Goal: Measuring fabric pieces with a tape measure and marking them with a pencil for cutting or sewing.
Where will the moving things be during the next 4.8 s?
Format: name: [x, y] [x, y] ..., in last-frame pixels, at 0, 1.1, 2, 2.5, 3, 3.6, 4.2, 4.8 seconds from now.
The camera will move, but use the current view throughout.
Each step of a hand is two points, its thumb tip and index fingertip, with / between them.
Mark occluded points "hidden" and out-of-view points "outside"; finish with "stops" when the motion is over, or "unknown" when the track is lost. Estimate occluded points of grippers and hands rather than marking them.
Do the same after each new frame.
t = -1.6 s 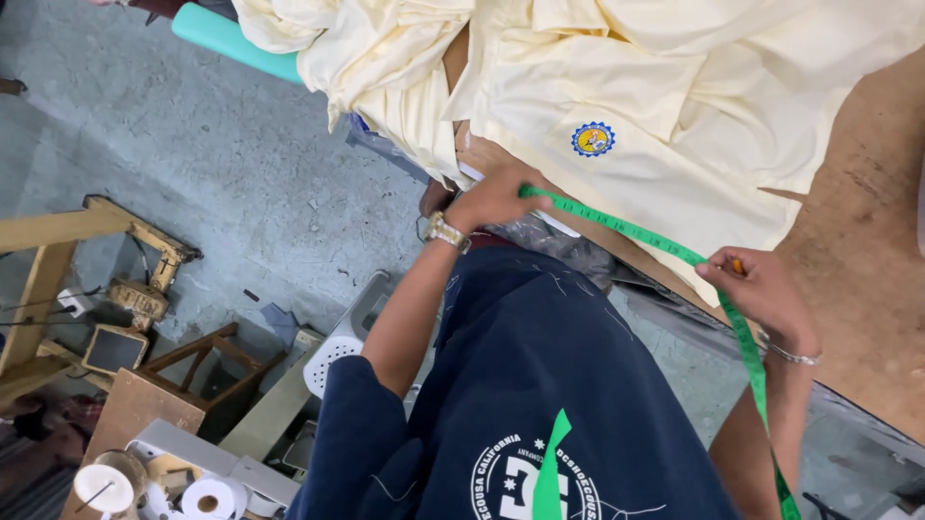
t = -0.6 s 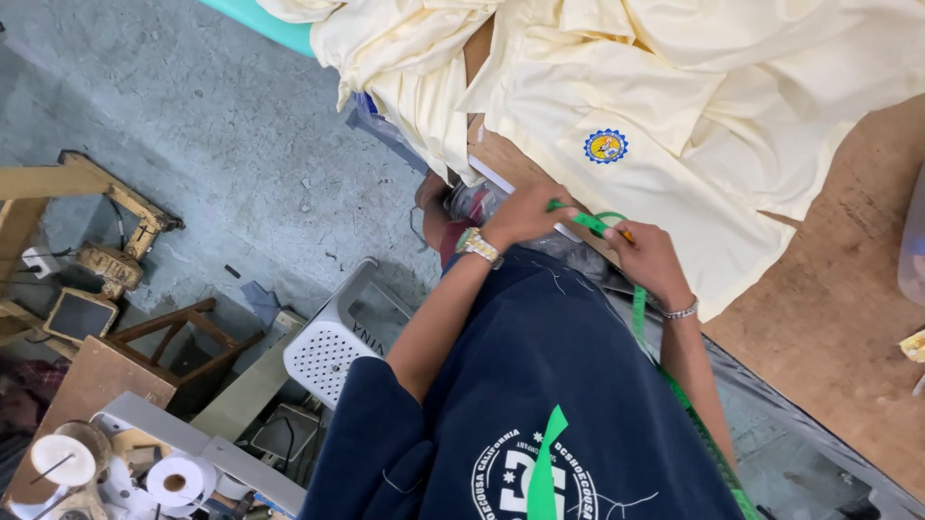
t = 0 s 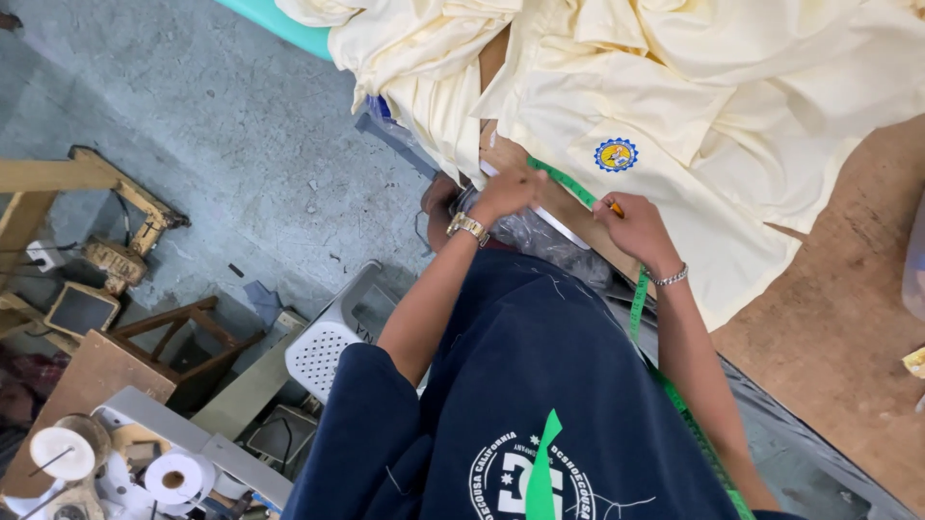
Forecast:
green tape measure: [581, 192] [580, 187] [565, 189] [525, 155] [502, 130] stops
orange pencil: [616, 209] [644, 234] [635, 198] [512, 120] [507, 121] stops
left hand: [543, 176]/[541, 195] [522, 167]/[517, 142] [529, 184]/[516, 141] [523, 175]/[514, 139] [522, 173]/[518, 141] stops
right hand: [594, 206]/[598, 222] [625, 236]/[630, 253] [616, 197]/[619, 202] [517, 115]/[512, 116] [505, 118]/[499, 118] stops

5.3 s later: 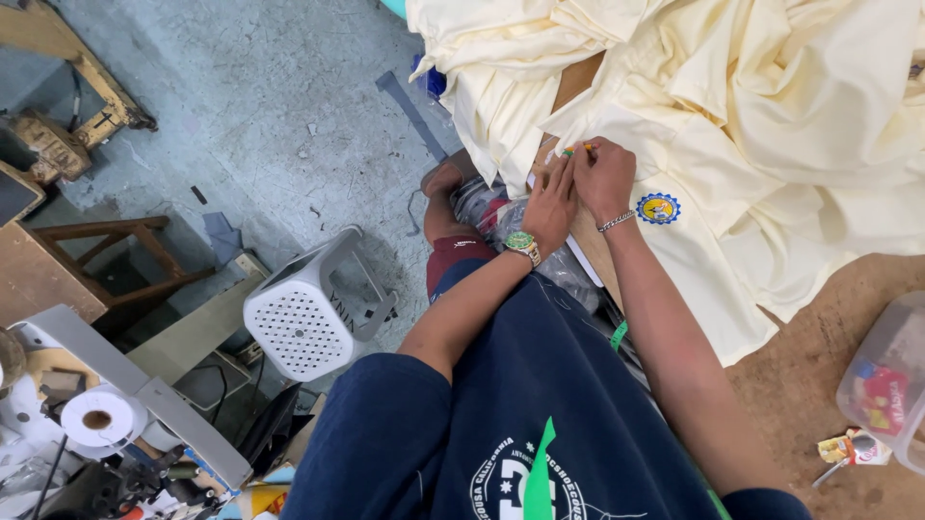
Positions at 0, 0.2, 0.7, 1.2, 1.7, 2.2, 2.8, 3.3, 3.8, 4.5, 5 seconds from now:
green tape measure: [567, 153] [566, 155] [597, 196] [605, 199] [602, 199] [602, 195] [607, 203] [635, 257] [635, 258] [624, 231] [632, 244]
orange pencil: [584, 147] [581, 147] [619, 162] [641, 208] [610, 200] [622, 203] [604, 214] [608, 202] [612, 194] [613, 270] [636, 278]
left hand: [570, 200]/[579, 171] [570, 202]/[580, 171] [575, 202]/[582, 167] [580, 216]/[591, 173] [580, 200]/[590, 181] [585, 181]/[586, 180] [586, 183]/[586, 181] [588, 183]/[587, 181] [587, 183]/[588, 181] [588, 186]/[590, 181] [587, 249]/[610, 217]
right hand: [578, 145]/[579, 152] [578, 147]/[576, 149] [625, 161]/[612, 168] [642, 205]/[633, 195] [596, 203]/[612, 184] [615, 196]/[616, 187] [600, 212]/[601, 199] [604, 200]/[602, 195] [604, 186]/[607, 195] [608, 276]/[603, 261] [632, 278]/[625, 268]

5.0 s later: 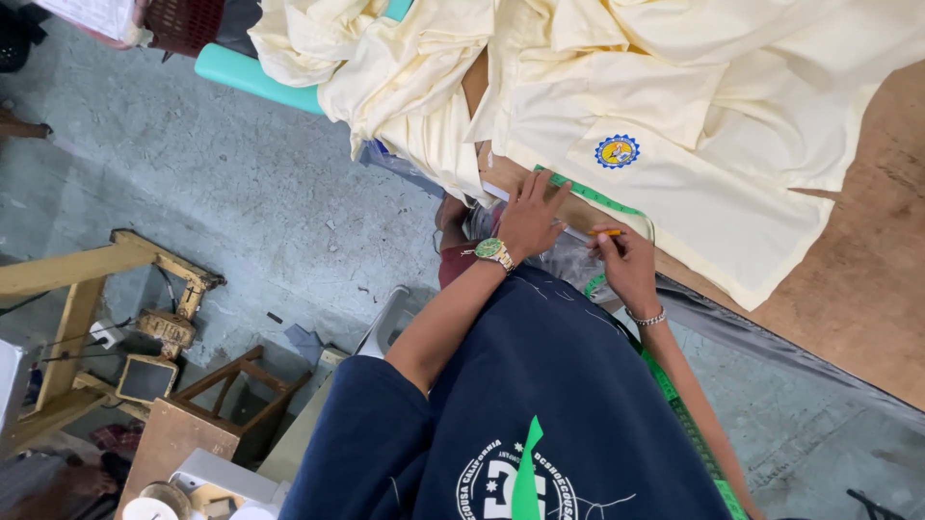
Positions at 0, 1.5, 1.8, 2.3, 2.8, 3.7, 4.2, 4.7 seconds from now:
orange pencil: [607, 233] [552, 173] stops
left hand: [563, 224]/[567, 185] [520, 167]/[530, 159] [524, 162]/[527, 161] [532, 157]/[533, 159] stops
right hand: [603, 234]/[592, 229] [551, 181]/[549, 173] stops

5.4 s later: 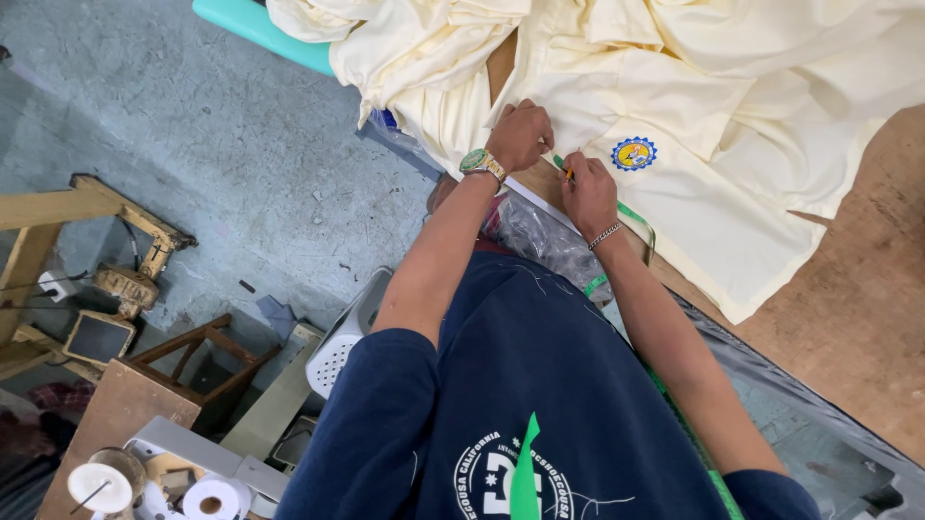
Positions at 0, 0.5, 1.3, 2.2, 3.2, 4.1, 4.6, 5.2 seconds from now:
green tape measure: [629, 211] [628, 211] [629, 211] [628, 211] [632, 212] [612, 196] [606, 190] [600, 187]
orange pencil: [571, 170] [571, 169] [573, 168] [570, 167] [575, 170] [640, 211] [623, 195] [619, 183]
left hand: [547, 150]/[548, 150] [548, 149]/[549, 149] [546, 151]/[549, 149] [548, 148]/[550, 148] [551, 176]/[563, 164] [562, 211]/[593, 184] [573, 196]/[588, 185] [583, 191]/[589, 188]
right hand: [561, 174]/[567, 169] [563, 175]/[568, 168] [561, 174]/[568, 167] [561, 171]/[566, 166] [566, 177]/[570, 166] [626, 216]/[634, 203] [608, 205]/[618, 193] [611, 199]/[609, 197]

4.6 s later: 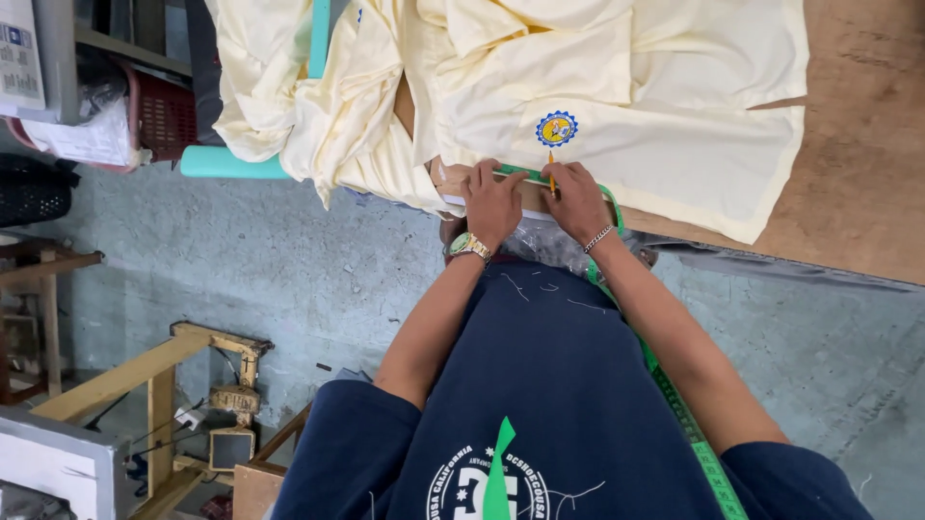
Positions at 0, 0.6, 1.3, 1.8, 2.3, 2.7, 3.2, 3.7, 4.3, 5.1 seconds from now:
green tape measure: [538, 176] [531, 176] [534, 177] [571, 183] [569, 182] [549, 172] [537, 172] [576, 191] [561, 188] [560, 194]
orange pencil: [552, 175] [544, 165] [545, 189] [545, 202] [545, 200] [545, 180] [544, 179] [663, 219] hidden hidden
left hand: [515, 193]/[523, 178] [520, 186]/[524, 181] [525, 175]/[522, 179] [528, 176]/[523, 179] [527, 175]/[522, 177] [526, 174]/[522, 176] [524, 172]/[523, 176] [525, 174]/[523, 175] [522, 185]/[520, 178] [518, 194]/[519, 182]
right hand: [544, 189]/[545, 176] [545, 183]/[540, 182] [540, 189]/[533, 177] [537, 204]/[533, 189] [537, 201]/[533, 187] [535, 179]/[535, 177] [529, 176]/[534, 178] [643, 213]/[632, 227] [576, 302]/[558, 280] [629, 243]/[631, 255]

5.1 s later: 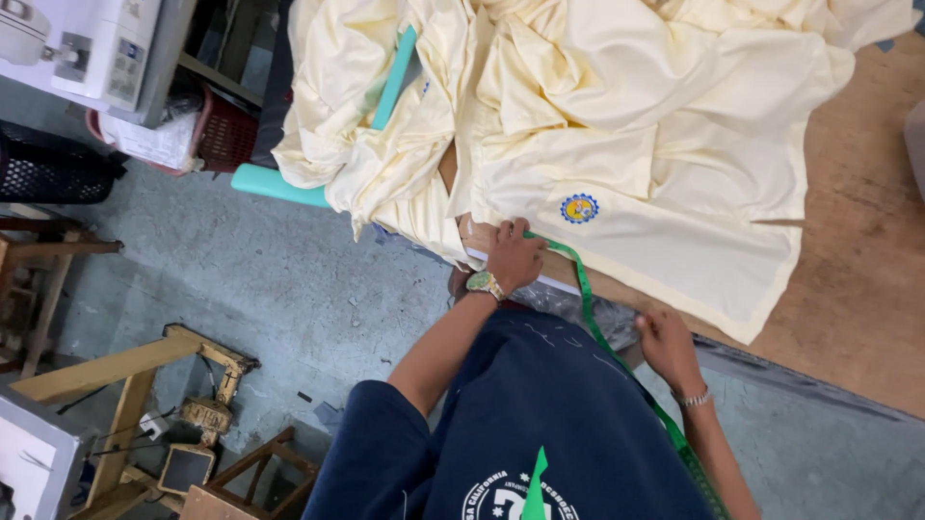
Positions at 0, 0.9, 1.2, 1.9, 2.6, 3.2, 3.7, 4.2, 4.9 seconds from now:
green tape measure: [578, 264] [592, 260] [603, 265] [605, 265] [596, 264] [597, 262] stops
orange pencil: hidden [641, 278] [669, 287] [635, 278] [604, 270] [624, 265] [609, 275] stops
left hand: [540, 258]/[542, 247] [535, 284]/[542, 258] [535, 287]/[540, 261] [549, 274]/[552, 264] [581, 277]/[589, 264] [590, 263]/[589, 265] stops
right hand: [638, 321]/[638, 332] [636, 283]/[635, 271] [659, 296]/[659, 284] [618, 284]/[624, 265] [605, 273]/[605, 268] [613, 258]/[606, 258] [610, 276]/[605, 266] [603, 281]/[598, 266] [600, 276]/[598, 266]

